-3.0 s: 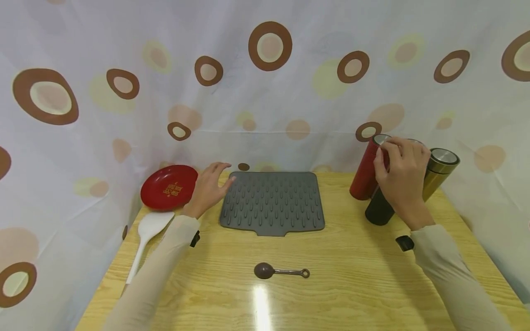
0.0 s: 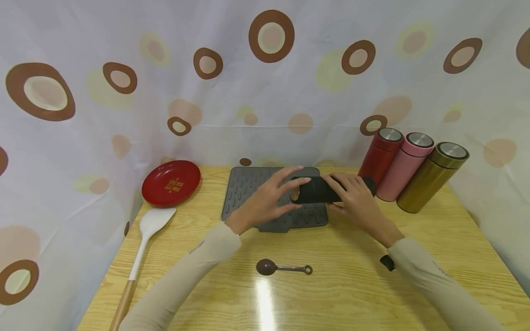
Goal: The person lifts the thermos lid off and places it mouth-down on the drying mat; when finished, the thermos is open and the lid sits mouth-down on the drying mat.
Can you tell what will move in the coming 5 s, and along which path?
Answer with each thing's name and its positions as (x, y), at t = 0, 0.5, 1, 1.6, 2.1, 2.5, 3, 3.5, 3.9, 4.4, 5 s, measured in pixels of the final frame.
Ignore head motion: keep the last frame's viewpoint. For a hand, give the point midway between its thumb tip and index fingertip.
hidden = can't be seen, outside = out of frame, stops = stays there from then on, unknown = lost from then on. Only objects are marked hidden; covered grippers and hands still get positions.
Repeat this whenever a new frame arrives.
black thermos lid: (300, 190) (295, 193) (288, 188) (293, 190) (298, 196) (291, 197) (295, 190) (298, 191) (293, 198) (293, 192) (294, 197)
left hand: (309, 193) (304, 195) (300, 183) (305, 201) (299, 202) (298, 198) (307, 199) (301, 200) (299, 200) (302, 203) (295, 201)
right hand: (329, 190) (323, 194) (318, 192) (321, 193) (320, 196) (318, 196) (321, 192) (322, 193) (318, 197) stops

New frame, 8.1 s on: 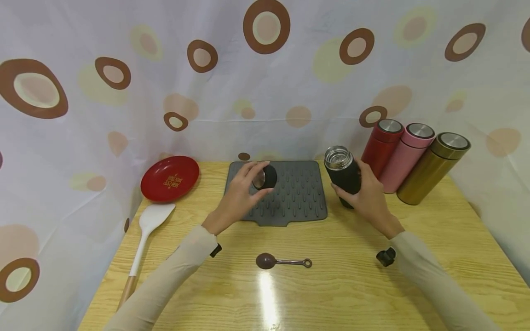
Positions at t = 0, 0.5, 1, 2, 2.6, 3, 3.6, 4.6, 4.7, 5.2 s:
black thermos body: (344, 176) (362, 172) (367, 171) (371, 165) (370, 164) (364, 163) (361, 164) (351, 164) stops
black thermos lid: (265, 177) (258, 177) (252, 175) (244, 166) stops
left hand: (277, 176) (269, 176) (264, 175) (256, 165) stops
right hand: (347, 173) (365, 167) (370, 166) (372, 167) (372, 167) (372, 168) (369, 167) (378, 164) (380, 163) (401, 158)

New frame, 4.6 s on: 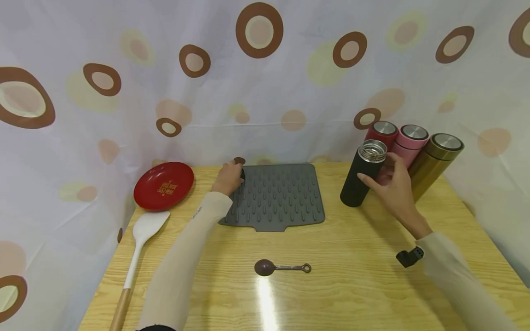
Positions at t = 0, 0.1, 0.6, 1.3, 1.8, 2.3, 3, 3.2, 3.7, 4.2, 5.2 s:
gold thermos body: (427, 172) (427, 172) (427, 172) (427, 172) (420, 175) (421, 176) (437, 162) (434, 156) (376, 162) (339, 180) (323, 201)
gold thermos lid: (444, 146) (444, 146) (444, 146) (444, 146) (445, 145) (446, 147) (451, 121) (429, 116) (355, 139) (312, 170) (295, 202)
left hand: (250, 175) (250, 175) (250, 173) (250, 174) (250, 173) (251, 173) (250, 173) (250, 173) (251, 171) (268, 172) (299, 208)
right hand: (374, 166) (376, 164) (397, 160) (439, 154) (428, 161) (423, 163) (433, 147) (424, 146) (373, 159) (335, 177) (321, 201)

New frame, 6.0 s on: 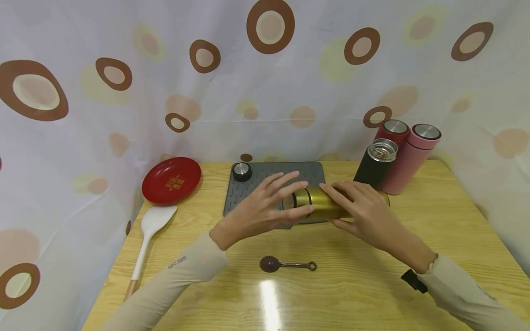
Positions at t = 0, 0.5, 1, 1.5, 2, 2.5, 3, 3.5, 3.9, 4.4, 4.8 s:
left hand: (310, 214) (306, 211) (311, 214) (300, 209) (302, 201) (303, 211) (302, 207) (300, 210) (300, 209) (307, 204) (305, 209)

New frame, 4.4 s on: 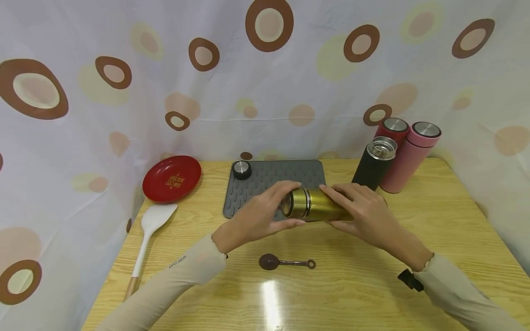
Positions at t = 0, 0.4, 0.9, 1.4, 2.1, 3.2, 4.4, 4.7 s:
gold thermos body: (330, 205) (331, 202) (330, 205) (332, 202) (331, 205) (329, 204) (377, 188) (393, 189)
gold thermos lid: (295, 203) (296, 198) (294, 204) (296, 194) (294, 205) (289, 200) (271, 182) (266, 186)
left hand: (305, 202) (304, 207) (300, 204) (305, 204) (300, 204) (298, 200) (283, 181) (278, 184)
right hand: (325, 203) (327, 200) (325, 203) (327, 199) (327, 204) (325, 202) (378, 188) (394, 181)

